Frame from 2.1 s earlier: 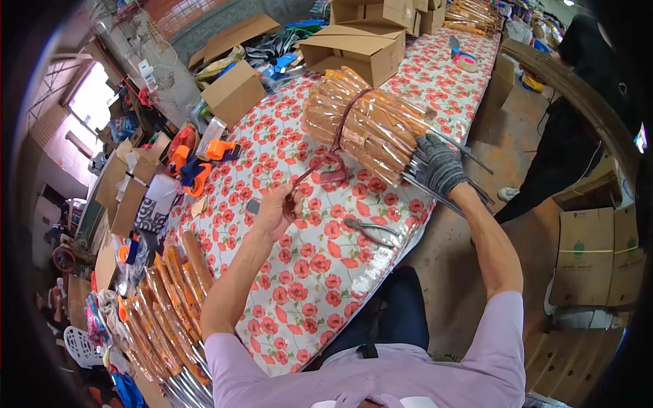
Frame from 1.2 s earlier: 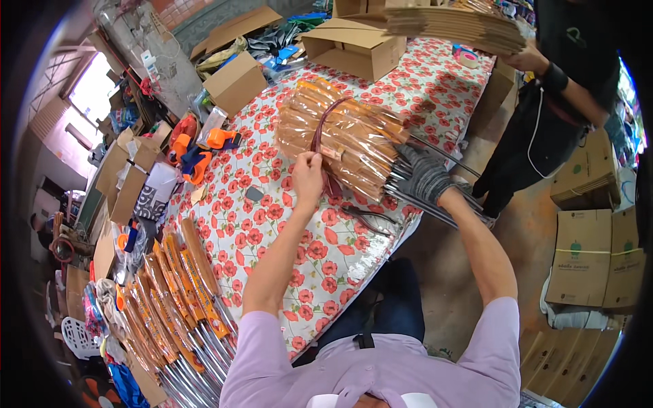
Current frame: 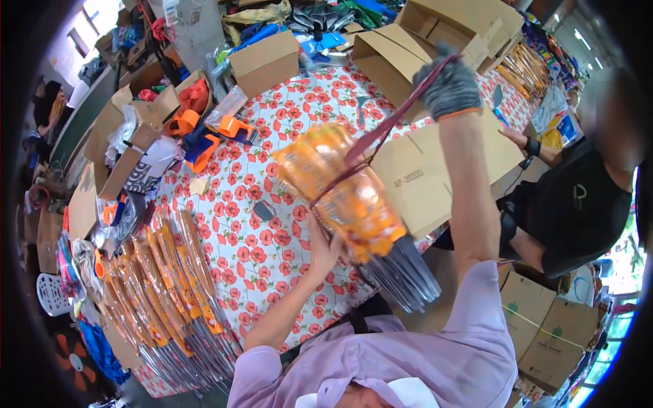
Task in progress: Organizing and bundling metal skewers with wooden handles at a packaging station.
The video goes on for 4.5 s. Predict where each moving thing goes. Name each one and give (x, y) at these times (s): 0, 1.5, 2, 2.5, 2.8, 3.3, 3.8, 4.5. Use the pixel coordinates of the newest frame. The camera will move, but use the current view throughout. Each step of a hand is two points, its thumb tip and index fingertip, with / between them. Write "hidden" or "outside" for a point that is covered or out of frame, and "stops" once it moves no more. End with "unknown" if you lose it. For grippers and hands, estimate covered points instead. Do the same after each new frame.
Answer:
bundle of orange-wrapped metal skewers: (352, 209) (342, 200) (335, 190) (332, 209) (347, 201) (332, 207) (322, 210) (322, 210)
dark red tie strap: (377, 133) (361, 160) (345, 137) (353, 158) (485, 190) (377, 202) (331, 180) (369, 231)
left hand: (340, 234)/(313, 211) (306, 207)/(297, 197) (321, 202)/(286, 194) (305, 203)/(281, 199) (311, 196)/(274, 195) (256, 209)/(258, 205) (213, 166)/(217, 173) (331, 92)/(329, 116)
right hand: (441, 55)/(430, 58) (394, 110)/(384, 97) (365, 135)/(364, 142) (394, 63)/(388, 62) (511, 248)/(461, 192) (417, 178)/(409, 181) (349, 228)/(351, 226) (380, 247)/(380, 245)

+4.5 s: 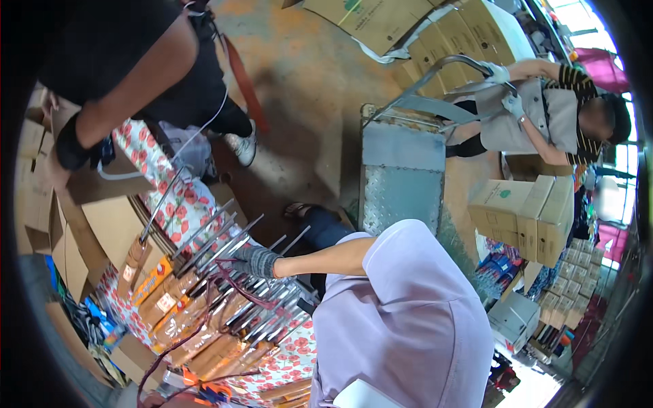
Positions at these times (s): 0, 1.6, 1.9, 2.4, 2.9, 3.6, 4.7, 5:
dark red tie strap: (209, 316) (211, 245) (235, 352) (271, 369) (270, 340) (303, 356) (316, 299) (326, 308)
left hand: (136, 396)/(147, 393) (187, 351)/(196, 354) outside outside (289, 363)/(285, 361) (302, 375)/(284, 375) (333, 361)/(321, 361) (280, 331)/(266, 335)
right hand: (233, 266)/(233, 258) (297, 154)/(292, 153) (262, 193)/(258, 188) (263, 346)/(257, 347) (245, 330)/(236, 327) (322, 383)/(315, 386) (257, 245)/(247, 256) (288, 243)/(280, 246)

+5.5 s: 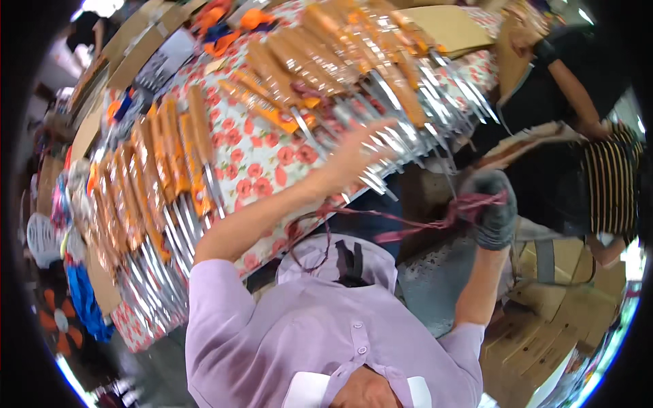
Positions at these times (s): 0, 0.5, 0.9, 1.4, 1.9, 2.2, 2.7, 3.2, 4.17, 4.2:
dark red tie strap: (398, 222) (259, 274) (243, 256) (308, 271) (276, 300) hidden hidden hidden hidden hidden
left hand: (389, 156)/(389, 120) (158, 273)/(162, 255) (260, 237)/(269, 225) (328, 288)/(347, 282) (263, 289)/(268, 286) (266, 236)/(274, 233) (256, 293)/(263, 283) (276, 301)/(281, 294) (293, 286)/(294, 265) (300, 271)/(302, 246)
right hand: (501, 195)/(485, 179) (344, 149)/(331, 132) (398, 146)/(397, 143) (327, 266)/(302, 257) (306, 261)/(286, 247) (353, 263)/(346, 254) (381, 268)/(383, 266) (399, 289)/(398, 284) (428, 163)/(441, 150) (429, 163)/(443, 150)

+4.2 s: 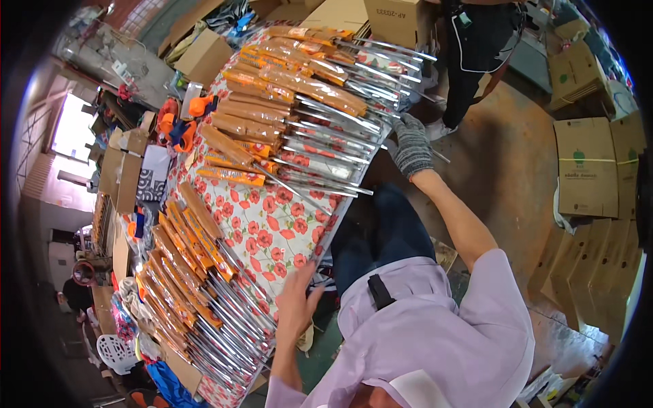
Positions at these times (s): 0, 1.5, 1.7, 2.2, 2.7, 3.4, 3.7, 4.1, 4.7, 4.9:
pliers with dark red handles: hidden hidden hidden hidden (349, 63) (326, 133) (305, 176) (304, 196) (299, 221) (300, 220)
pile of orange-wrapped metal skewers: (194, 289) (194, 289) (194, 289) (194, 289) (194, 289) (194, 289) (195, 299) (190, 305) (212, 299) (214, 294)
left hand: (324, 295)/(315, 274) (356, 217)/(357, 189) (325, 293)/(325, 270) (380, 327)/(389, 307) (176, 223)/(179, 210) (224, 261)/(204, 258) (222, 236)/(203, 238) (218, 237)/(214, 233) (188, 346)/(188, 345) (190, 349)/(188, 346)
right hand: (390, 140)/(394, 121) (357, 113)/(351, 107) (344, 98)/(344, 97) (345, 105)/(350, 102) (355, 72)/(350, 73) (328, 140)/(323, 140) (310, 190)/(306, 189) (308, 209)/(305, 206) (308, 226)/(302, 219) (308, 227)/(303, 221)

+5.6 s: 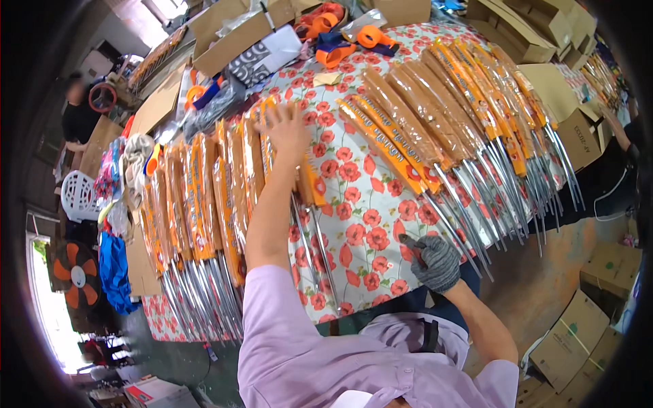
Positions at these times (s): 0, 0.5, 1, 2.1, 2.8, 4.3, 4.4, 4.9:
pliers with dark red handles: (413, 248) (427, 246) (424, 244) (446, 282) (458, 279) (457, 315) (455, 318) (472, 299)
pile of orange-wrapped metal skewers: (225, 219) (211, 219) (197, 229) (228, 221) stops
left hand: (311, 125)/(299, 106) (274, 144)/(267, 125) (257, 151)/(250, 135) (420, 228)/(433, 219) (393, 296)/(383, 291) (359, 297)/(360, 295) (366, 302)/(367, 301) (351, 301)/(354, 299)
right hand: (419, 258)/(423, 246) (427, 258)/(430, 251) (428, 254)/(430, 248) (437, 290)/(445, 283) (456, 288)/(463, 285) (453, 313)/(453, 315) (457, 329)/(458, 330) (465, 296)/(463, 296)

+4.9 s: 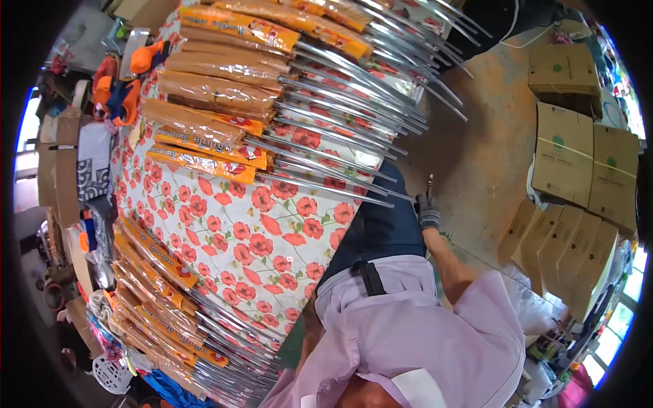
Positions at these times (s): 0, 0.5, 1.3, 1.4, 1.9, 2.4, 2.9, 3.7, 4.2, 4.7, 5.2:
pliers with dark red handles: (428, 191) (420, 166) (410, 207) (408, 210) (407, 222) (400, 221) (404, 223) (403, 225) (399, 221) (416, 221) (403, 219)
orange-wrapped metal skewer: (260, 176) (260, 176) (273, 171) (272, 172) (302, 218) (306, 225) (312, 227) (312, 227) (311, 228) (286, 250) (286, 250)
orange-wrapped metal skewer: (260, 145) (260, 145) (260, 145) (260, 145) (260, 145) (260, 145) (260, 145) (260, 145) (260, 145) (260, 145) (289, 199)
left hand: (307, 291)/(312, 284) (320, 256)/(317, 244) (355, 179)/(365, 167) (356, 182)/(365, 171) (384, 212)/(386, 206) (387, 219)/(388, 212) (393, 221)/(395, 213) (390, 220)/(390, 216) (389, 219)/(389, 214) (360, 199)/(365, 186) (355, 208)/(375, 201)
right hand: (419, 193)/(418, 193) (391, 170)/(394, 158) (396, 220)/(401, 209) (394, 223)/(399, 210) (395, 226)/(412, 205) (385, 226)/(404, 202) (388, 227)/(408, 202) (387, 229)/(407, 205) (383, 227)/(392, 210) (400, 231)/(411, 208) (388, 225)/(406, 201)

